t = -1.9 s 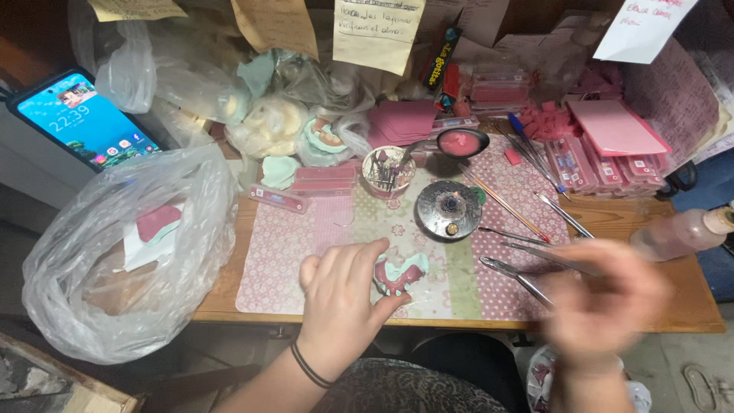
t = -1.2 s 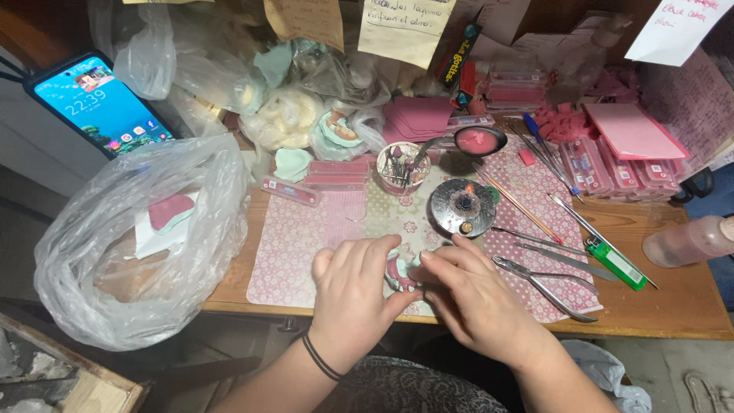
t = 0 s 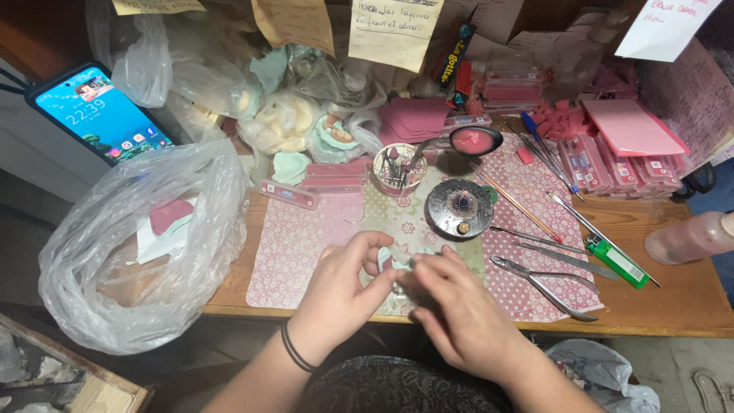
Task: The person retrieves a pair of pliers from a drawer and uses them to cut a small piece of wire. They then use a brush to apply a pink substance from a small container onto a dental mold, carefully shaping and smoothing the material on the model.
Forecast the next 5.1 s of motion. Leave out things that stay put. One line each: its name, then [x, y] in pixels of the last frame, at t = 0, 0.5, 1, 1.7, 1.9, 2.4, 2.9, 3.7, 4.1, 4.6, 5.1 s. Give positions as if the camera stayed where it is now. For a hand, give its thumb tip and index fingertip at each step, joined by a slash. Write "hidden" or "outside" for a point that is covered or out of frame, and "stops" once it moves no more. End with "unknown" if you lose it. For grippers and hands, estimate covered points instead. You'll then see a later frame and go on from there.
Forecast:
small piece of wire: hidden hidden hidden hidden hidden [406, 261] [402, 263] [404, 270] [405, 276] stops
left hand: [395, 273]/[389, 246] [389, 272]/[388, 249] [356, 240]/[360, 232] [328, 222]/[340, 222] [335, 222]/[342, 228] [382, 263]/[385, 261] [382, 269]/[383, 265] [416, 297]/[387, 239] [405, 295]/[386, 281] [407, 292]/[384, 283] [409, 291]/[385, 274]
right hand: [419, 313]/[417, 268] [416, 296]/[416, 260] [439, 298]/[452, 253] [458, 290]/[479, 250] [456, 290]/[475, 249] [413, 263]/[408, 260] [404, 270]/[409, 270] [409, 268]/[415, 278] [411, 274]/[416, 281] stops

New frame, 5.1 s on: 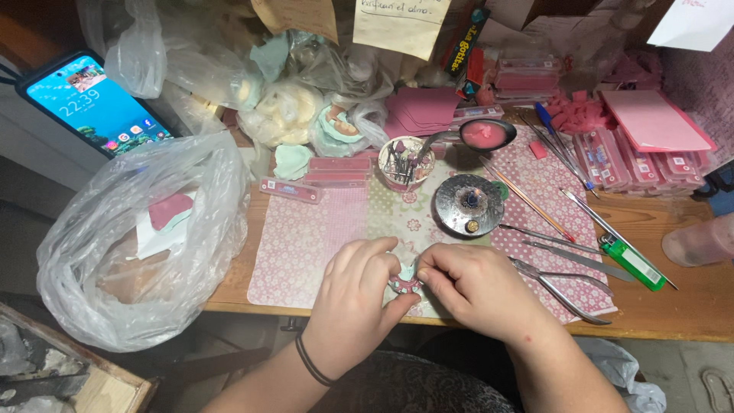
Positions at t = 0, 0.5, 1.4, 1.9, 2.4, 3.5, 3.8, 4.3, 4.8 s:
round metal alcohol burner: [467, 205] [467, 205] [467, 205] [467, 205] [467, 205] [467, 205] [467, 205] [467, 205] [471, 190]
left hand: [417, 293]/[392, 275] [416, 296]/[394, 284] [415, 293]/[389, 281] [413, 301]/[392, 285] [415, 302]/[392, 287] [416, 305]/[398, 264] [360, 252]/[373, 241] [428, 188]/[406, 145] [425, 188]/[448, 117]
right hand: [422, 274]/[427, 280] [421, 273]/[424, 276] [428, 295]/[421, 273] [422, 288]/[421, 279] [420, 290]/[420, 277] [425, 288]/[421, 257] [452, 277]/[460, 241] [475, 262]/[486, 264] [464, 256]/[469, 225]

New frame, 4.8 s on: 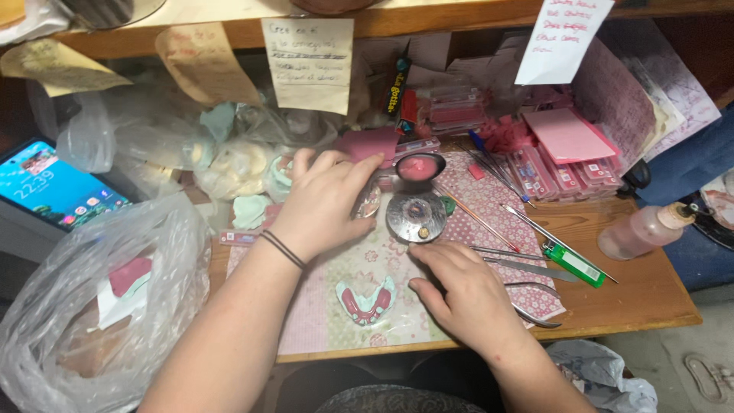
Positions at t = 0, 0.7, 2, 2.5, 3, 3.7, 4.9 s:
slim steel wax spatula: [530, 227] [530, 227] [530, 227] [521, 210] [509, 216] [475, 238] [478, 236]
left hand: [371, 221]/[379, 156] [378, 249]/[380, 159] [374, 216]/[381, 167] [366, 204]/[370, 159] [358, 203]/[364, 155] [359, 359]/[361, 265] [361, 325]/[401, 270]
right hand: [412, 280]/[413, 250] [412, 285]/[417, 239] [561, 220]/[567, 221] [545, 233]/[542, 220] [532, 235]/[536, 228] [452, 233]/[457, 228] [465, 232]/[460, 220]

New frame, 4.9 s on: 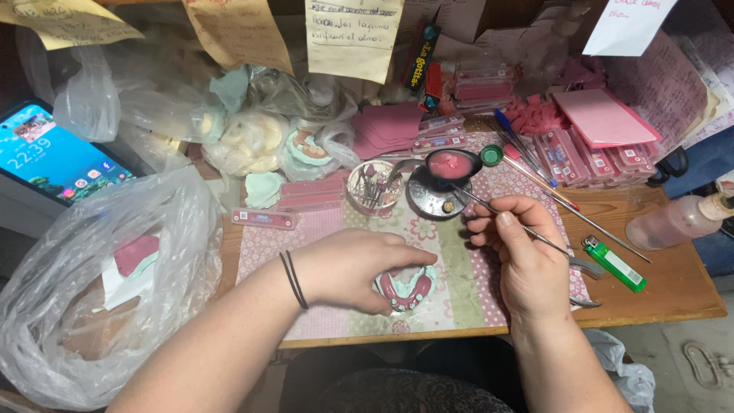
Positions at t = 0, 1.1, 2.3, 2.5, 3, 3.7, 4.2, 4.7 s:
mint-green dental mold with pink wax: [405, 288] [399, 272] stops
slim steel wax spatula: [513, 221] [512, 223] [512, 222] [511, 223] [510, 223] [511, 223] [512, 231] [482, 317]
left hand: [389, 311]/[431, 254] [387, 294]/[419, 238] [388, 293]/[419, 235] [384, 291]/[425, 236] stops
right hand: [501, 216]/[494, 203] [506, 220]/[492, 202] [508, 221]/[495, 204] [507, 219]/[494, 208] [506, 219]/[493, 207] [505, 220]/[493, 206] [507, 227]/[488, 206] [471, 308]/[457, 302]

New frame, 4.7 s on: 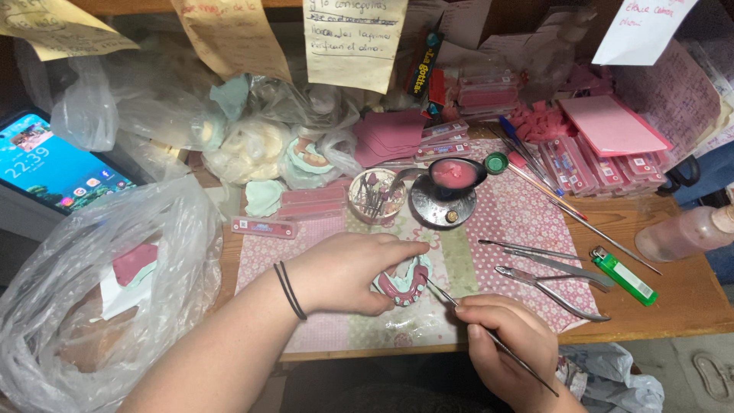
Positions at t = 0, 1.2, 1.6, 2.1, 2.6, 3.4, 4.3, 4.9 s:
mint-green dental mold with pink wax: [403, 282] [402, 282] [396, 284] [411, 281] [414, 277] stops
slim steel wax spatula: [487, 333] [524, 315] [507, 246] [504, 246] [505, 248] [529, 293] [487, 346] [493, 350]
left hand: [386, 304]/[428, 246] [389, 306]/[427, 247] [362, 304]/[415, 238] [392, 319]/[414, 246] [412, 321]/[402, 242] [410, 314]/[407, 239] stops
right hand: [475, 322]/[461, 316] [497, 300]/[485, 298] [496, 243]/[483, 219] [496, 246]/[483, 220] [496, 247]/[483, 221] [503, 281]/[488, 262] [477, 337]/[460, 334] [474, 333]/[457, 334]

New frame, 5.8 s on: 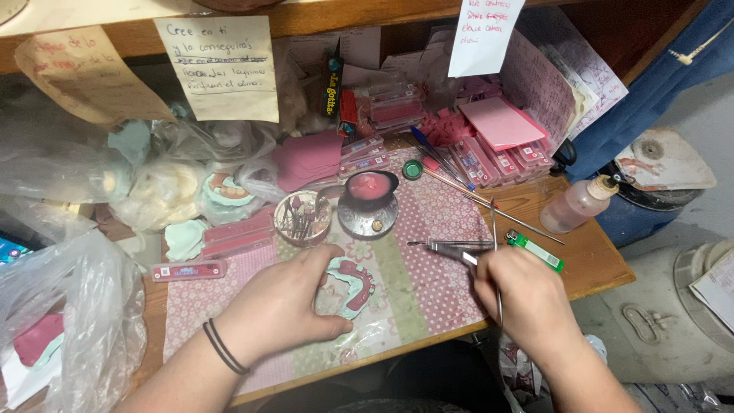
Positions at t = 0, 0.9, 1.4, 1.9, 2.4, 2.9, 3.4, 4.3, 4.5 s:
mint-green dental mold with pink wax: [350, 287] [349, 288] [344, 288] [331, 261] [265, 219] [310, 226] [324, 248] [329, 258] [337, 266]
metal pliers: [468, 258] [448, 207] [441, 202] stops
slim steel wax spatula: [497, 270] [470, 214] [475, 214] stops
dark-tipped metal wax carver: [452, 242] [452, 242] [452, 242] [437, 244] [457, 254] [452, 216] [427, 211] stops
left hand: [346, 330]/[337, 260] [346, 331]/[335, 258] [341, 333]/[338, 251] [324, 315]/[319, 216] [254, 271]/[237, 160] [313, 271]/[301, 174] [340, 279]/[335, 196] [335, 296]/[344, 218] [331, 301]/[351, 228]
right hand: [479, 275]/[487, 282] [481, 213]/[468, 215] [475, 239]/[473, 237] [476, 258]/[468, 245] [484, 254]/[456, 238] [425, 213]/[423, 217] [433, 203]/[409, 204] [434, 211]/[424, 209] [433, 207]/[421, 206]

